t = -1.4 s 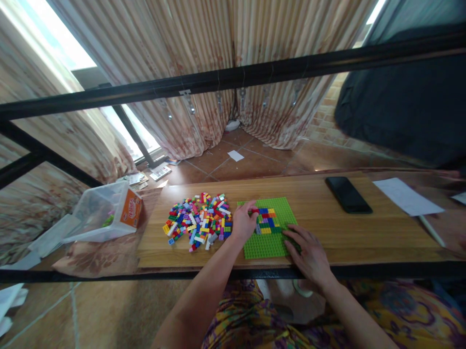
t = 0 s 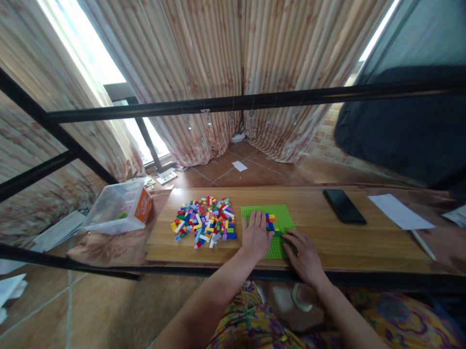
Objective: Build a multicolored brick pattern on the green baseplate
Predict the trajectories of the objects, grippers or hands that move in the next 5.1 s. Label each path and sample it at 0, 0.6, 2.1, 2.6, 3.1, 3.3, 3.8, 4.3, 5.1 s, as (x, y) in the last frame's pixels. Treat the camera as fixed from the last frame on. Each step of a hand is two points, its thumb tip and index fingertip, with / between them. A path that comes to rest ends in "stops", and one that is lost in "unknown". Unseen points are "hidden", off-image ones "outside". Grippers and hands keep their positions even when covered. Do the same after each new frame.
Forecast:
black smartphone: (344, 206) (344, 206) (338, 202) (337, 201) (343, 215) (345, 217) stops
right hand: (285, 245)/(282, 238) (285, 245)/(283, 238) (328, 203)/(351, 201) (328, 208)/(359, 202) (337, 223)/(367, 218) (349, 230)/(357, 225) (364, 211)/(364, 206) (403, 222)/(382, 227) (403, 224)/(388, 224)

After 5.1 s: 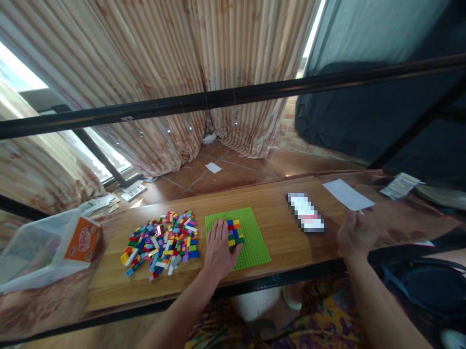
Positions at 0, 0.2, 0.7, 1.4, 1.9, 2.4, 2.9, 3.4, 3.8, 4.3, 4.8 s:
left hand: (238, 244)/(227, 223) (238, 244)/(227, 223) (231, 249)/(222, 225) (233, 248)/(223, 225) (232, 245)/(222, 228) (233, 245)/(225, 226) (232, 245)/(225, 227) (233, 246)/(226, 228) (233, 245)/(226, 227) (234, 245)/(226, 228) (195, 265)/(194, 249)
right hand: (349, 213)/(339, 213) (286, 226)/(282, 222) (228, 229)/(225, 224) (232, 229)/(231, 221) (237, 227)/(235, 224) stops

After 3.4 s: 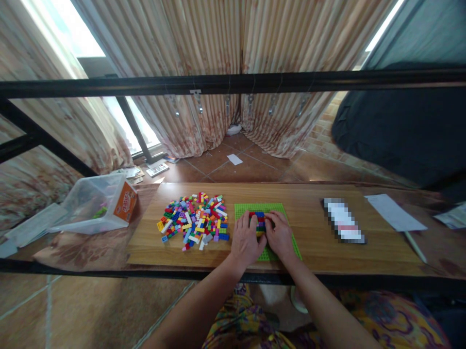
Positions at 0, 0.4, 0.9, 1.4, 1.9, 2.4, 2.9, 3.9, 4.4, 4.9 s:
gray brick: hidden hidden hidden hidden hidden (247, 256) (250, 256) (253, 222) stops
left hand: (262, 236)/(257, 217) (262, 235)/(256, 217) (263, 236)/(257, 217) (227, 245)/(227, 231) (208, 245)/(212, 238) (245, 262)/(251, 247) (246, 260)/(251, 247) (246, 241)/(248, 215) stops

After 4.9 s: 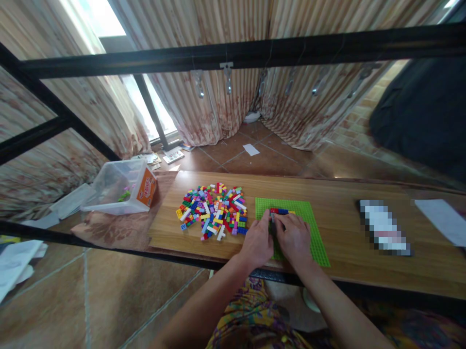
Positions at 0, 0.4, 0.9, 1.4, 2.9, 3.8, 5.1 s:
small purple brick: hidden hidden hidden hidden (251, 233) (290, 213) (290, 212)
left hand: (269, 238)/(269, 211) (268, 244)/(269, 218) (236, 255)/(245, 245) (231, 254)/(241, 248) (236, 240)/(241, 231) stops
right hand: (276, 219)/(273, 218) (276, 220)/(274, 217) (254, 235)/(250, 232) (234, 233)/(232, 233) (252, 235)/(247, 230) (293, 212)/(288, 211) (288, 214)/(285, 209)

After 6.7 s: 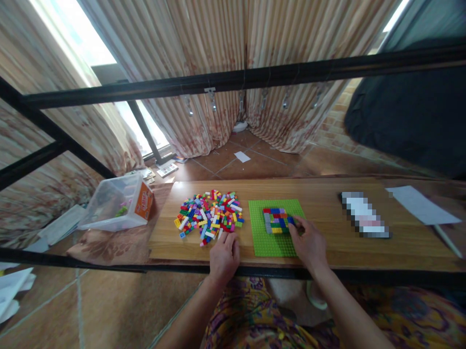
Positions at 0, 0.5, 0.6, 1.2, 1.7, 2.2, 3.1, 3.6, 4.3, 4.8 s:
left hand: (235, 241)/(239, 239) (235, 241)/(239, 240) (235, 241)/(239, 240) (235, 241)/(239, 239) (263, 234)/(270, 222) (281, 223)/(285, 216) (241, 226)/(248, 212) (220, 226)/(224, 216) (233, 229)/(235, 229) (230, 224)/(233, 220)
right hand: (291, 223)/(292, 218) (286, 218)/(287, 214) (285, 218)/(286, 214) (284, 217)/(286, 215) (284, 217)/(285, 215) (286, 217)/(284, 215) (292, 214)/(290, 214) (284, 216)/(285, 218) (294, 217)/(291, 218) (303, 218)/(298, 218)

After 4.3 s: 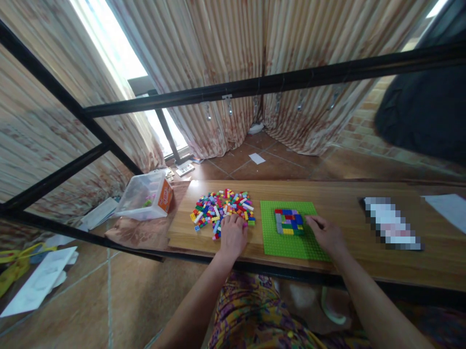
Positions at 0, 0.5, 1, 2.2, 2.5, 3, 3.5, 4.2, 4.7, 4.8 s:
left hand: (244, 226)/(245, 227) (241, 221)/(244, 218) (254, 214)/(252, 216) (246, 211)/(252, 211) (230, 214)/(237, 208) (219, 230)/(223, 225) (226, 238)/(230, 235) (200, 241)/(203, 234) (203, 234)/(203, 230) (209, 234)/(208, 231)
right hand: (307, 219)/(304, 220) (316, 221)/(312, 221) (315, 220)/(311, 220) (314, 221)/(309, 221) (314, 222)/(309, 221) (313, 223)/(309, 222) stops

